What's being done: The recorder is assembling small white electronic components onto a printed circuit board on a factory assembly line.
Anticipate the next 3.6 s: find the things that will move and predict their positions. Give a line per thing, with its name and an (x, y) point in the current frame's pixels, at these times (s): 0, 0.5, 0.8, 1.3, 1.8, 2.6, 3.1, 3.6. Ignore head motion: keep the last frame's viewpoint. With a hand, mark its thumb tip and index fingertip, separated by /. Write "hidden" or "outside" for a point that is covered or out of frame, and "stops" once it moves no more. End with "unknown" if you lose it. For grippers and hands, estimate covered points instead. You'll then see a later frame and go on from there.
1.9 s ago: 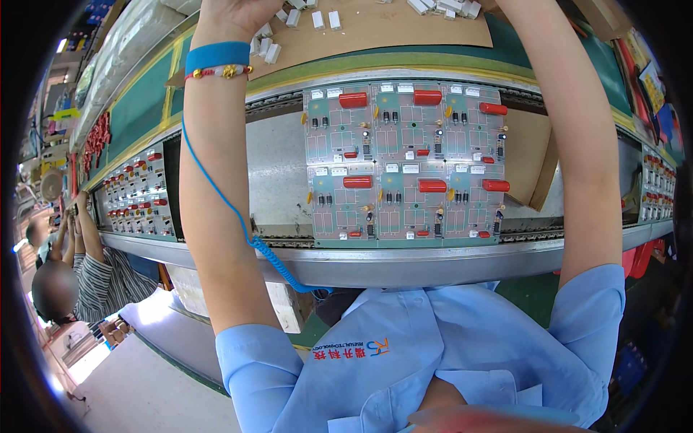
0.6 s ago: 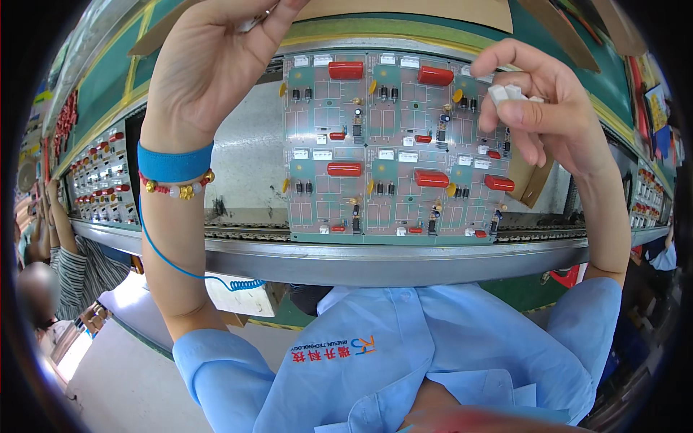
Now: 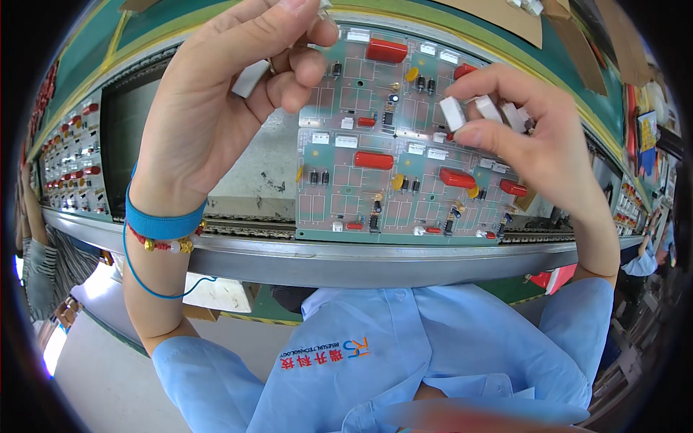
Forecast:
white ceramic resistor: (453, 114) (438, 115) (427, 114) (412, 118) stops
white ceramic resistor: (325, 9) (326, 35) (347, 51) (387, 113) (391, 116) (400, 115) stops
white ceramic resistor: hidden hidden hidden (525, 137) (533, 129) (486, 133) stops
white ceramic resistor: hidden hidden hidden hidden hidden (327, 77) (302, 91) (304, 104)
left hand: (296, 7)/(321, 5) (283, 42)/(327, 23) (315, 53)/(339, 37) (377, 132)/(388, 94) (378, 128)/(405, 96) (336, 52)/(358, 45) (287, 53)/(322, 43) (307, 125)/(299, 85)
right hand: (457, 138)/(449, 99) (445, 135)/(448, 101) (453, 128)/(442, 95) (534, 143)/(518, 127) (538, 141)/(510, 106) (495, 154)/(503, 122) (499, 147)/(501, 102) (538, 144)/(515, 112)

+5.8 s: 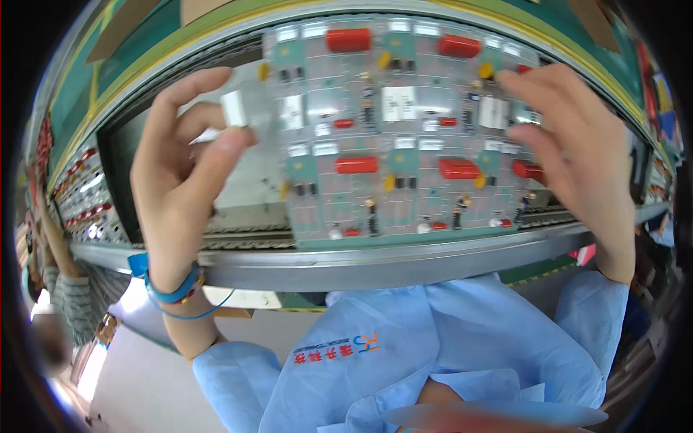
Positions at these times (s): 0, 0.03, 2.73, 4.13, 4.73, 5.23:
white ceramic resistor: (235, 110) (236, 111) (308, 92) (303, 122) stops
white ceramic resistor: hidden hidden (542, 130) (494, 213) (484, 217) (484, 217)
white ceramic resistor: hidden hidden hidden (267, 209) (404, 222) (407, 222)
left hand: (238, 134)/(236, 90) (242, 135)/(235, 91) (276, 106)/(291, 60) (265, 216)/(274, 150) (396, 242)/(395, 197) (389, 233)/(406, 205)
right hand: (535, 127)/(518, 97) (544, 132)/(526, 95) (567, 191)/(562, 177) (509, 222)/(503, 197) (530, 215)/(540, 179) (541, 206)/(562, 164)

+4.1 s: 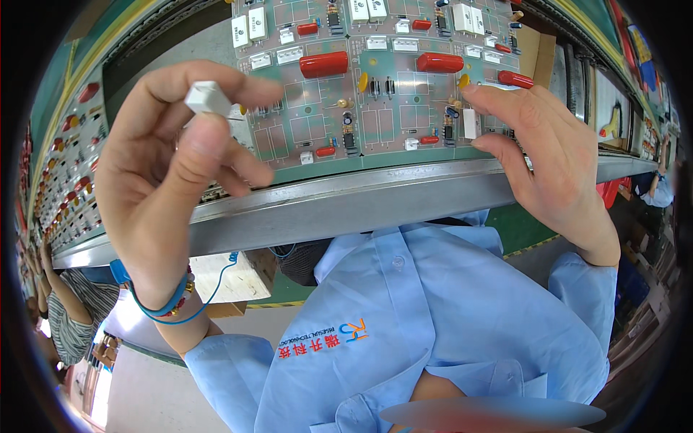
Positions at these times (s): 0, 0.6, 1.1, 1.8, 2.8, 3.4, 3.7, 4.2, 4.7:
white ceramic resistor: (208, 100) (364, 125) (370, 133) (390, 125) stops
white ceramic resistor: hidden hidden hidden hidden hidden (522, 117) (494, 127) (480, 123) (479, 124)
white ceramic resistor: hidden hidden hidden hidden hidden (538, 113) (511, 128) (493, 126) (508, 125)
white ceramic resistor: hidden hidden hidden hidden hidden hidden hidden (229, 72) (207, 127)
left hand: (204, 101)/(223, 61) (360, 151)/(352, 102) (355, 155)/(367, 111) unknown
right hand: (490, 136)/(473, 93) (511, 122)/(506, 67) (521, 117)/(529, 63) unknown

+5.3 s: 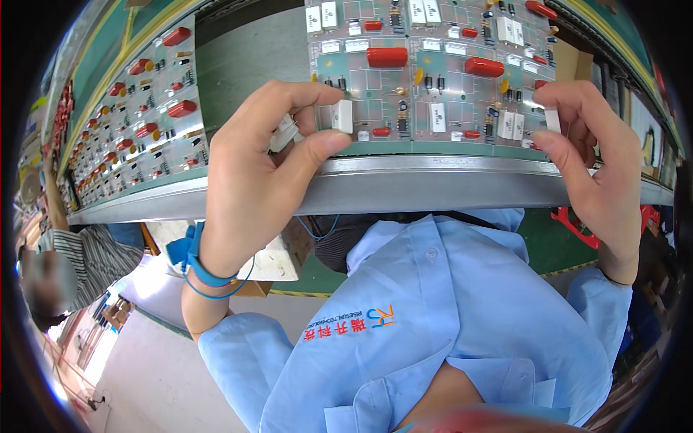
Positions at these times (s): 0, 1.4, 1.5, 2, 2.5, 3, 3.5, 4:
white ceramic resistor: (552, 120) (518, 134) (511, 136) (369, 114) (360, 114) (358, 112) stops
white ceramic resistor: (344, 117) (325, 116) (328, 115) (340, 121) (346, 115) stops
white ceramic resistor: (284, 133) hidden hidden hidden (236, 97) (181, 112) (140, 128) hidden
left hand: (335, 138)/(331, 97) (313, 133)/(316, 106) (315, 130)/(315, 104) (325, 137)/(326, 106) (239, 108)/(274, 79) (177, 104)/(209, 60) (129, 149)/(138, 92) (114, 172)/(115, 146)
right hand: (547, 136)/(541, 96) (531, 155)/(509, 108) (524, 154)/(505, 110) (404, 128)/(380, 93) (392, 123)/(369, 94) (383, 122)/(369, 95) (360, 75)/(321, 63) (468, 62)/(426, 48)

